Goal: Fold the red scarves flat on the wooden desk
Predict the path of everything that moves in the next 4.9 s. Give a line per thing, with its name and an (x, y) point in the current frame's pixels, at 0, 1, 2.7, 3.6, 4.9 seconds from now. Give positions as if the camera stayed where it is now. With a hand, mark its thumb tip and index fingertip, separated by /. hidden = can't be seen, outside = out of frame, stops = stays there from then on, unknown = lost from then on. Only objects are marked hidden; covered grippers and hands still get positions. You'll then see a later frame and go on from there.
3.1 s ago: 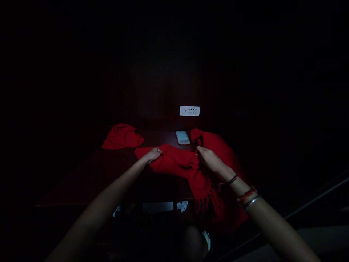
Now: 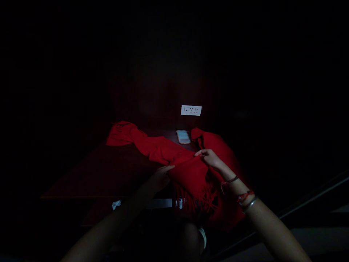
red fringed scarf: (180, 163) (179, 169) (173, 172) (169, 174) (169, 175)
left hand: (175, 173)/(176, 170) (152, 153)/(155, 148) (158, 147)/(159, 144) (156, 152)/(157, 151) (155, 148)/(153, 149)
right hand: (200, 159)/(195, 157) (191, 165)/(191, 166) (155, 140)/(155, 140) (164, 175)/(156, 169) (162, 176)/(157, 176)

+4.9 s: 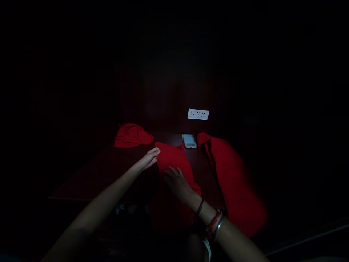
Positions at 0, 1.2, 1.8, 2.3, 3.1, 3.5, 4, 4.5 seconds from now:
red fringed scarf: (174, 182) (167, 179) (171, 179) (172, 180) (175, 182) (183, 179) (184, 177) (179, 179)
right hand: (168, 182)/(163, 182) (172, 183)/(160, 175) (161, 188)/(154, 180) (164, 180)/(163, 167) (190, 183)/(191, 177) (198, 168)/(195, 167) (192, 166)/(194, 168) (193, 170)/(193, 168)

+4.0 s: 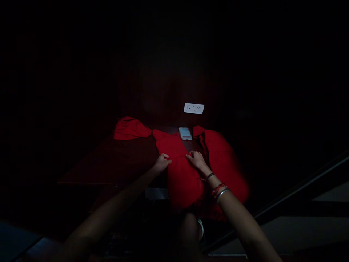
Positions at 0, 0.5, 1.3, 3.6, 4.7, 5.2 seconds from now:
red fringed scarf: (180, 164) (176, 166) (168, 165) (172, 167) (173, 160) (174, 162)
left hand: (172, 161)/(169, 158) (165, 161)/(164, 159) (162, 155)/(157, 150) (158, 166)/(155, 168) (167, 154)/(169, 148) (162, 153)/(164, 146)
right hand: (187, 155)/(189, 157) (188, 158)/(188, 156) (182, 159)/(183, 152) (186, 173)/(185, 155) (186, 154)/(186, 150) (186, 152)/(185, 148)

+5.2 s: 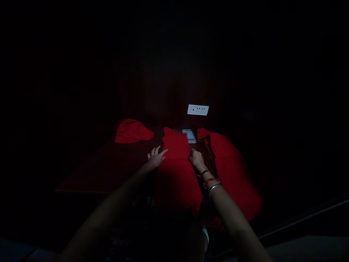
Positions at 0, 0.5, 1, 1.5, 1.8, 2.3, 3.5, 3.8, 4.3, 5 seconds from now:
left hand: (164, 157)/(167, 150) (165, 154)/(167, 154) (161, 157)/(166, 156) (166, 168)/(168, 160) (166, 173)/(168, 161) (164, 175)/(163, 165) (179, 162)/(176, 148) (180, 165)/(176, 149) (179, 168)/(174, 149) (175, 162)/(173, 151)
right hand: (190, 156)/(189, 152) (188, 156)/(185, 154) (194, 158)/(189, 155) (181, 165)/(186, 156) (180, 173)/(183, 161) (185, 177)/(187, 164) (186, 152)/(187, 153) (187, 152)/(187, 149) (185, 153)/(185, 148) (186, 157)/(184, 157)

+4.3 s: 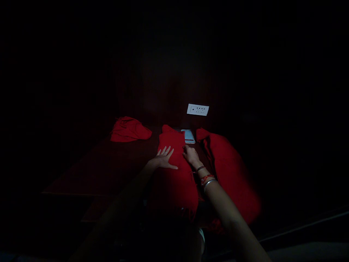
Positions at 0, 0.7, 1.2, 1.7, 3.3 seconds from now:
left hand: (178, 170)/(173, 150) (174, 164)/(172, 152) (166, 159)/(164, 150) (165, 156)/(167, 152) (159, 147)/(165, 147)
right hand: (184, 154)/(184, 149) (185, 158)/(183, 158) (177, 160)/(181, 151) (184, 153)/(183, 154) unknown

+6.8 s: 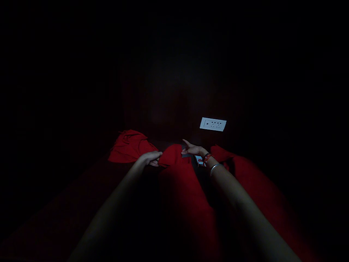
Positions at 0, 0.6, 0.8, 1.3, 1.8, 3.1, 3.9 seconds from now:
red fringed scarf: (184, 198) (186, 202) (188, 202) (189, 207) (190, 208) (184, 198) (185, 194)
right hand: (182, 154)/(184, 140) (190, 161)/(191, 153) (177, 166)/(175, 160) (171, 195)/(169, 175) (177, 210)/(169, 191) (174, 153)/(174, 153) (177, 154)/(176, 155)

